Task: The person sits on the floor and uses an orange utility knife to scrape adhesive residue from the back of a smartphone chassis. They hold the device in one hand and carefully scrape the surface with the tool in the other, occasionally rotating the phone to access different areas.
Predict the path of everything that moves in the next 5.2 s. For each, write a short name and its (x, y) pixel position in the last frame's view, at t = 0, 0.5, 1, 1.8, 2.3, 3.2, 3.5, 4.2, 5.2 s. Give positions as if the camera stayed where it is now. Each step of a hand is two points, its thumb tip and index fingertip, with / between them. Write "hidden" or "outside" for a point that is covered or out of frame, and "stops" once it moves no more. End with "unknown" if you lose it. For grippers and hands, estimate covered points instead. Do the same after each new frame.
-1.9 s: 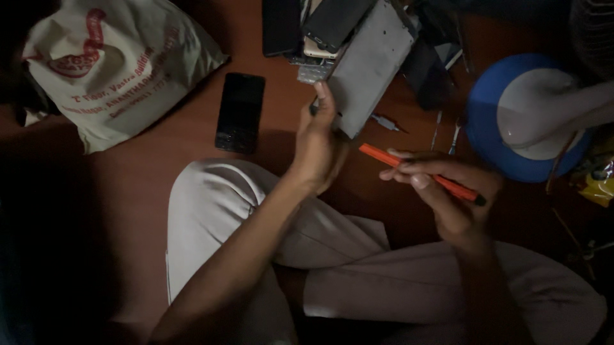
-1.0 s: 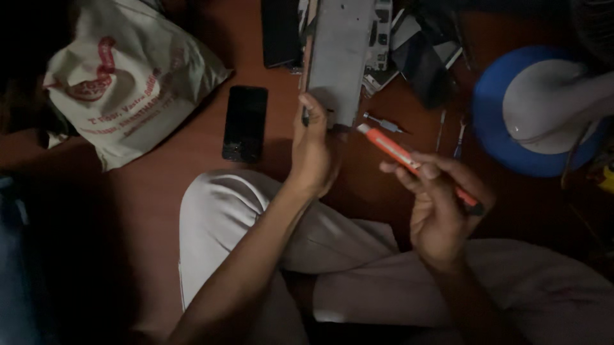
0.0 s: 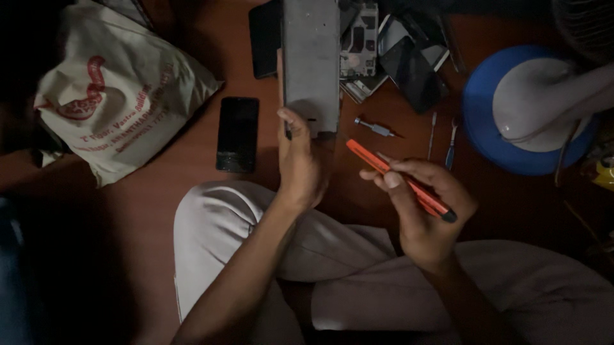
gray smartphone chassis: (312, 65) (313, 72) (328, 81) (341, 85) (344, 103) (340, 91) (335, 86) (347, 89) (357, 101)
orange utility knife: (400, 179) (396, 183) (399, 187) (419, 180) (443, 147) (403, 173) (397, 180) (403, 182) (448, 149)
left hand: (280, 114)/(296, 98) (275, 110)/(309, 91) (279, 103)/(330, 91) (289, 104)/(331, 90) (274, 104)/(318, 62) (268, 100)/(318, 59) (264, 97)/(315, 58) (273, 102)/(319, 64) (266, 96)/(332, 72)
right hand: (390, 174)/(390, 170) (383, 182)/(386, 176) (386, 186)/(390, 180) (412, 179)/(418, 173) (451, 144)/(453, 133) (391, 170)/(392, 164) (386, 176)/(389, 173) (393, 181)/(393, 178) (440, 149)/(443, 141)

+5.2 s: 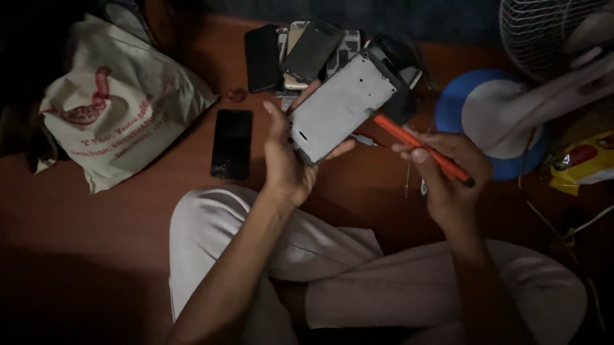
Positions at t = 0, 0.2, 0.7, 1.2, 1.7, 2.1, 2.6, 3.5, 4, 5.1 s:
gray smartphone chassis: (342, 107) (344, 104) (345, 107) (343, 108) (342, 101) (340, 99) (339, 101) (365, 101) (330, 96) (282, 109)
orange utility knife: (422, 149) (420, 154) (467, 135) (458, 141) (464, 145) (460, 149) (453, 151) (378, 184) (381, 190) (364, 204)
left hand: (262, 101)/(321, 83) (262, 100)/(320, 82) (266, 101)/(322, 78) (262, 100)/(321, 79) (325, 126)/(322, 90) (321, 125)/(316, 84) (322, 129)/(313, 81) (299, 118)/(342, 95) (312, 145)/(326, 96) (230, 107)/(304, 80)
right hand: (415, 148)/(418, 142) (416, 154)/(419, 145) (462, 131)/(478, 122) (450, 137)/(459, 129) (458, 141)/(461, 141) (458, 144)/(461, 138) (451, 143)/(455, 139) (377, 183)/(372, 172) (375, 190)/(371, 181) (352, 210)/(354, 200)

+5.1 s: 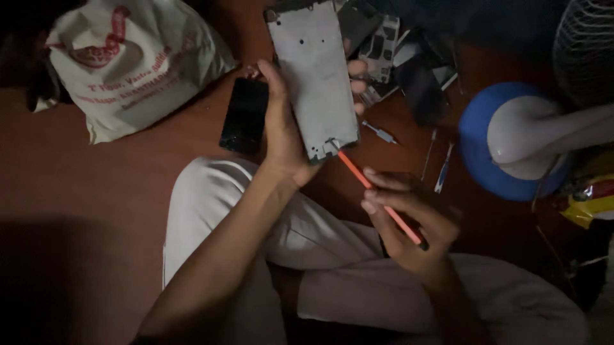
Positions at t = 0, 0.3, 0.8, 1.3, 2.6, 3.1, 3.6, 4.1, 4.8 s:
gray smartphone chassis: (313, 79) (316, 81) (300, 80) (300, 79) (296, 74) (288, 77) (298, 74) (360, 80) (372, 79)
orange utility knife: (381, 196) (413, 193) (396, 203) (388, 208) (381, 213) (381, 214) (397, 203) (479, 173) (477, 168)
left hand: (258, 66)/(341, 52) (257, 65)/(345, 53) (238, 76)/(318, 42) (240, 81)/(314, 41) (241, 82)/(309, 42) (241, 89)/(297, 47) (256, 81)/(312, 49) (371, 130)/(341, 40) (312, 76)/(339, 32)
right hand: (366, 201)/(371, 190) (398, 193)/(399, 187) (387, 195)/(390, 190) (380, 198)/(380, 193) (373, 206)/(377, 201) (370, 206)/(375, 203) (393, 197)/(393, 190) (478, 172)/(481, 166) (479, 163)/(476, 156)

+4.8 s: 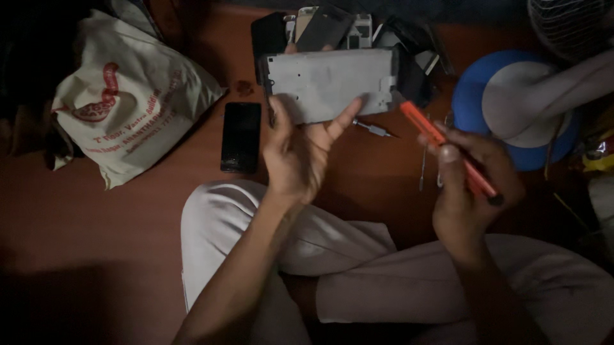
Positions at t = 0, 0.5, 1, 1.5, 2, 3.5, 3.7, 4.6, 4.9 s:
gray smartphone chassis: (331, 86) (408, 130) (363, 115) (341, 101) (339, 102) (338, 102) (336, 104) (334, 101) (332, 99)
orange utility knife: (449, 150) (487, 120) (499, 129) (465, 148) (464, 148) (449, 158) (453, 154) (425, 167) (416, 169)
left hand: (272, 96)/(293, 49) (282, 117)/(380, 87) (265, 97)/(357, 71) (243, 103)/(330, 60) (239, 108)/(329, 65) (236, 102)/(321, 66) (236, 106)/(323, 66) (234, 106)/(319, 67) (233, 106)/(315, 65)
right hand: (449, 145)/(447, 138) (502, 131)/(491, 124) (503, 128)/(507, 115) (458, 139)/(460, 139) (458, 141)/(460, 139) (444, 154)/(444, 152) (441, 152)/(442, 146) (425, 156)/(423, 151) (415, 162)/(415, 157)

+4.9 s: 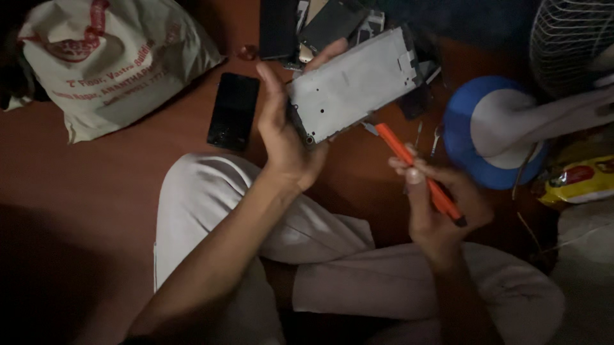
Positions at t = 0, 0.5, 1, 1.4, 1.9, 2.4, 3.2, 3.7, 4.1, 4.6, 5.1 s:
orange utility knife: (419, 172) (401, 176) (386, 186) (400, 179) (395, 183) (391, 186) (414, 175) (437, 167) (448, 168) (464, 160) (461, 158)
left hand: (250, 70)/(340, 47) (262, 71)/(346, 46) (261, 74)/(338, 49) (261, 76)/(333, 50) (261, 76)/(335, 49) (261, 73)/(338, 49) (261, 66)/(343, 52) (260, 62)/(341, 52) stops
right hand: (420, 165)/(420, 161) (404, 170)/(406, 167) (385, 179)/(386, 177) (390, 180)/(389, 175) (387, 180)/(388, 177) (389, 181)/(391, 174) (414, 170)/(416, 167) (436, 163)/(436, 164) (451, 159)/(449, 161) (459, 154)/(459, 153) (452, 155)/(451, 153)

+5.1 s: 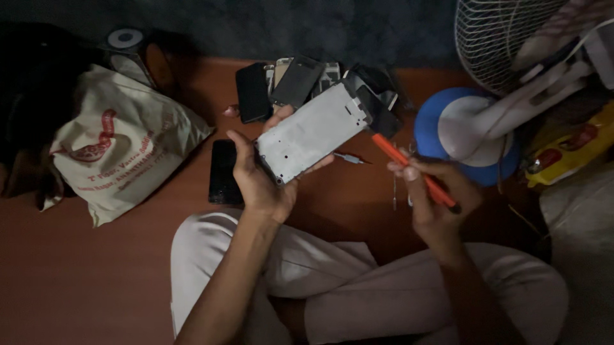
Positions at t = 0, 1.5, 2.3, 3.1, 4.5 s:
gray smartphone chassis: (314, 131) (318, 133) (317, 130) (317, 132) (305, 117)
orange utility knife: (414, 172) (399, 180) (411, 176) (386, 190) (363, 208)
left hand: (224, 131)/(291, 109) (234, 131)/(297, 111) (231, 132)/(298, 111) (238, 137)/(302, 112) (238, 132)/(280, 102)
right hand: (407, 170)/(406, 169) (391, 178)/(393, 172) (404, 167)/(412, 165) (379, 183)/(383, 181) (352, 204)/(356, 200)

